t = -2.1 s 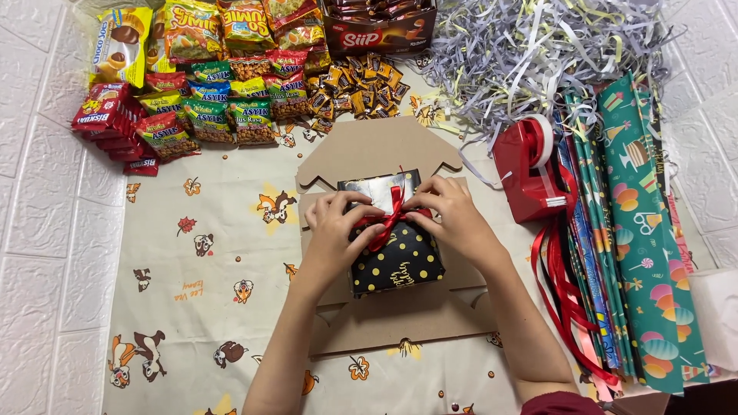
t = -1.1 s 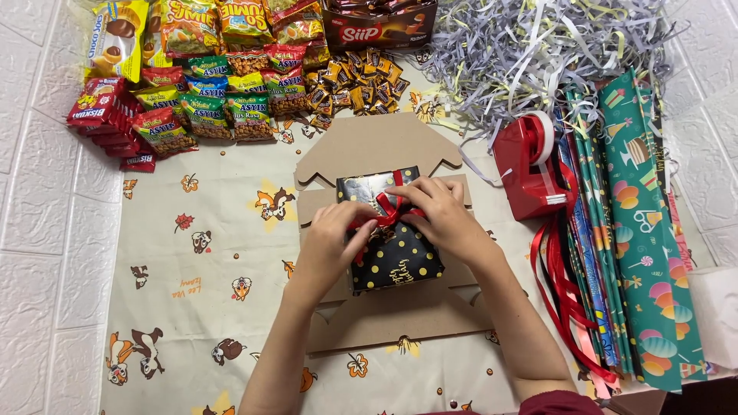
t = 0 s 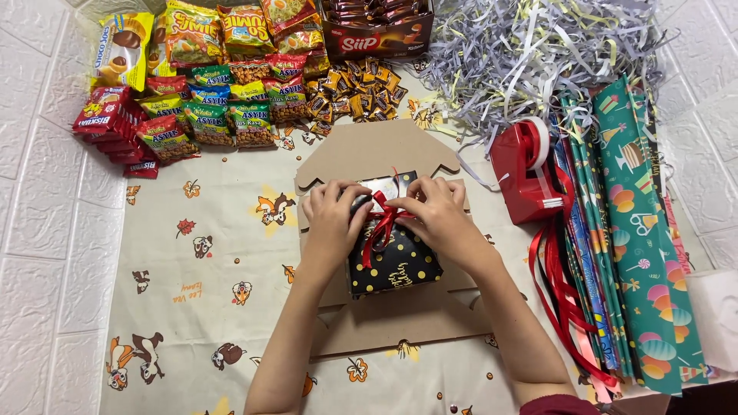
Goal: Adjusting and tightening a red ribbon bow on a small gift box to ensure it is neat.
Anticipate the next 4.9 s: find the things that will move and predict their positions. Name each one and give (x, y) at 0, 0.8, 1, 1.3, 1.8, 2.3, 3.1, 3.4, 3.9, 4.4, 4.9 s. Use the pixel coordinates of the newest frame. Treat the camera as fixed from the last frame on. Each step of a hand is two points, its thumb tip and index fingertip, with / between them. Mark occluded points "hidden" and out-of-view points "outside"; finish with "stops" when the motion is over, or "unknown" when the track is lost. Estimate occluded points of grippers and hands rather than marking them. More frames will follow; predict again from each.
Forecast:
left hand: (371, 204)/(368, 196) (391, 204)/(387, 200) (393, 206)/(390, 202) (387, 220)/(379, 207) (364, 239)/(361, 218) (367, 236)/(365, 222) (357, 217)/(357, 211) (366, 232)/(362, 222) (363, 216)/(359, 208) (364, 219)/(363, 213) (367, 222)/(363, 213)
right hand: (398, 217)/(394, 206) (400, 235)/(399, 231) (406, 214)/(410, 204) (394, 224)/(403, 212) (394, 226)/(404, 215) (390, 222)/(402, 209) (392, 226)/(402, 215) (390, 224)/(399, 213) (392, 216)/(402, 206) (393, 217)/(406, 211) (393, 220)/(405, 211)

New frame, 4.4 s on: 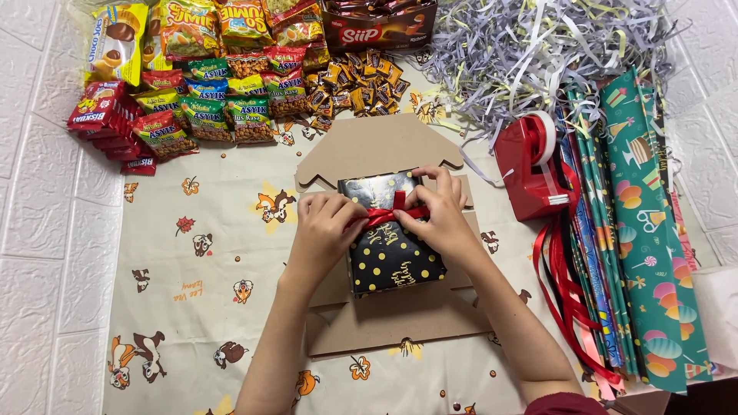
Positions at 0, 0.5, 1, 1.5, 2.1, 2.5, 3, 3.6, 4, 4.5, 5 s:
left hand: (366, 217)/(365, 212) (369, 220)/(365, 212) (371, 198)/(368, 191) (364, 204)/(363, 200) (375, 211)/(369, 184) (369, 210)/(370, 192) (367, 213)/(374, 187) (366, 205)/(368, 175) (376, 228)/(392, 218) (378, 232)/(393, 218) (376, 230)/(393, 212)
right hand: (396, 215)/(408, 209) (395, 218)/(408, 209) (397, 216)/(408, 208) (395, 212)/(408, 205) (397, 209)/(407, 205) (399, 216)/(411, 205) (401, 222)/(401, 211) (396, 221)/(395, 218) (399, 221)/(396, 217) (398, 209)/(405, 203) (395, 205)/(405, 198)

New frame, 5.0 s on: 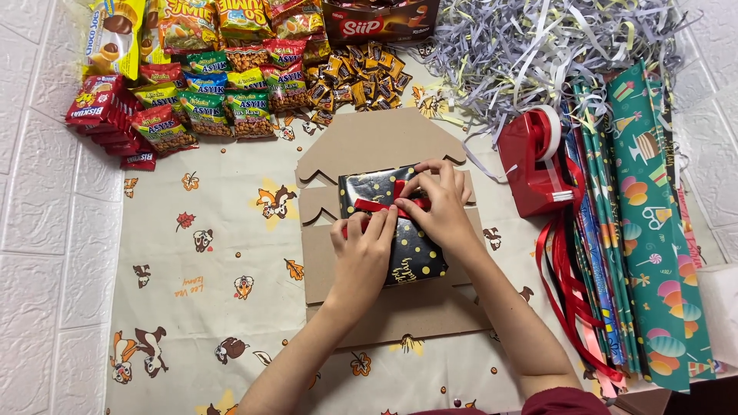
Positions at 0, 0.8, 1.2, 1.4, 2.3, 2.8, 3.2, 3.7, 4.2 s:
left hand: (378, 227)/(394, 208) (373, 221)/(391, 212) (387, 230)/(396, 216) (381, 233)/(396, 215) (359, 213)/(355, 212) (366, 220)/(359, 215) (364, 219)/(358, 215) (346, 205)/(345, 205) (294, 178)/(299, 183)
right hand: (396, 202)/(407, 195) (402, 214)/(404, 209) (407, 210)/(403, 204) (461, 180)/(452, 168) (397, 215)/(399, 215) (399, 213)/(401, 209) (409, 203)/(410, 202) (490, 151)/(488, 150) (488, 152)/(487, 151)

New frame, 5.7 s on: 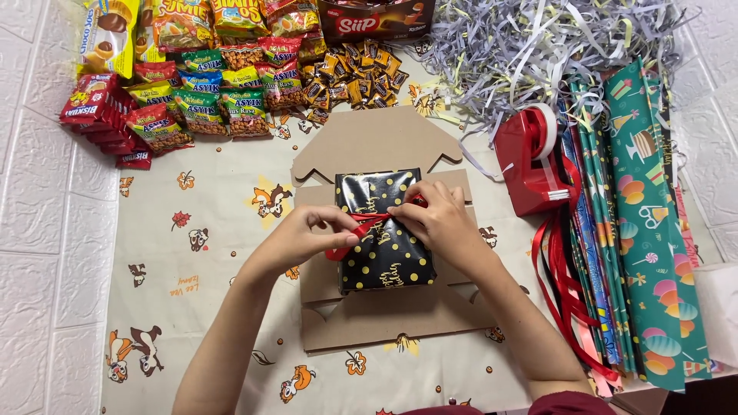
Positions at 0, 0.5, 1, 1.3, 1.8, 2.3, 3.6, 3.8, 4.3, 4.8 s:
red ribbon bow: (371, 219) (377, 208) (387, 209) (386, 208) (391, 201) (388, 210) (388, 197) (391, 202) (390, 200) (396, 207)
left hand: (358, 243)/(360, 235) (372, 192)/(379, 191) (375, 189)/(382, 181) (376, 192)/(382, 180) (382, 194)/(390, 180) (388, 203)/(397, 190) (388, 199)/(391, 191) (394, 207)/(395, 199) (391, 199)/(394, 206) (392, 201)/(384, 199)
right hand: (399, 215)/(397, 215) (398, 215)/(396, 215) (432, 208)/(426, 208) (425, 206)/(422, 198) (401, 209)/(394, 193) (377, 199)/(381, 186) (396, 204)/(397, 191) (395, 208)/(395, 179) (394, 210)/(396, 180) (402, 195)/(401, 191)

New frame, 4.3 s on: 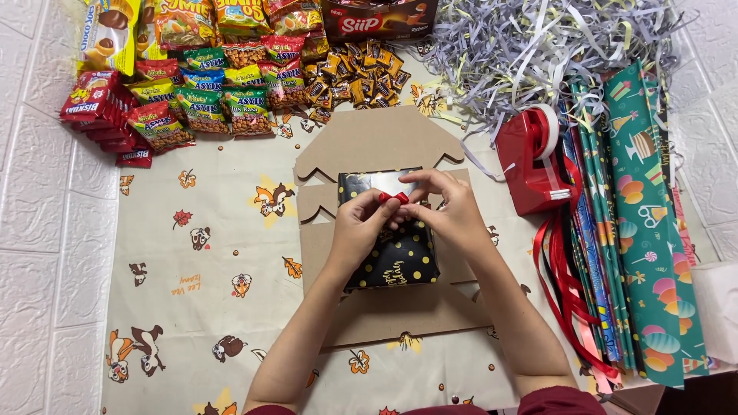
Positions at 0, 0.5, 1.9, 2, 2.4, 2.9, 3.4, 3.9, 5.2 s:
left hand: (396, 198)/(398, 206) (396, 200)/(388, 198) (398, 200)/(386, 203) (401, 199)/(388, 202) (390, 195)/(378, 200) (390, 195)/(378, 203) (381, 194)/(369, 208) (362, 209)/(354, 219) (378, 221)/(379, 212)
right hand: (399, 210)/(401, 180) (407, 195)/(406, 191) (401, 195)/(410, 203) (400, 195)/(410, 206) (406, 194)/(404, 191) (398, 192)/(401, 193) (409, 190)/(412, 194) (415, 192)/(414, 200) (432, 197)/(400, 193)

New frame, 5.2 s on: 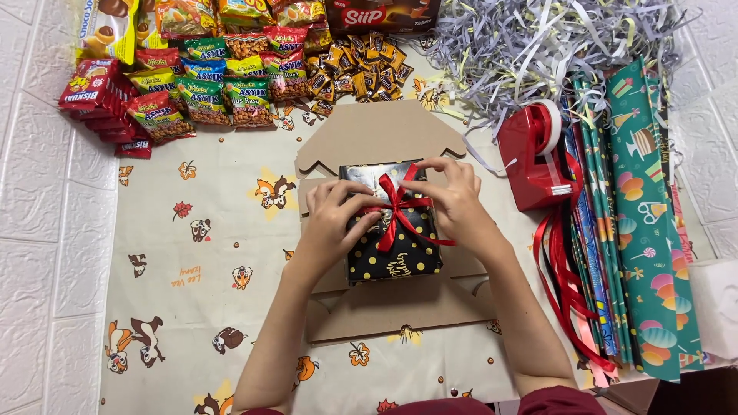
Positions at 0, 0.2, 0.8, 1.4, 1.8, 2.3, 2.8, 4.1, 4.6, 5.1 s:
piece of clear tape: hidden hidden hidden hidden (556, 175) (564, 189) (568, 207) hidden hidden hidden
left hand: (381, 214)/(382, 205) (381, 209)/(388, 191) (397, 228)/(399, 192) (367, 221)/(398, 222) (337, 188)/(376, 191) (331, 189)/(368, 193) (344, 195)/(376, 198) (378, 223)/(400, 234) (372, 210)/(395, 218) (374, 212)/(393, 212)
right hand: (435, 191)/(403, 187) (411, 209)/(402, 193) (514, 162)/(513, 139) (559, 179)/(560, 179) (559, 171)/(563, 174) (567, 189)/(569, 198) (565, 205)/(564, 210) (438, 259)/(425, 212) (460, 235)/(453, 215) (471, 209)/(463, 207)

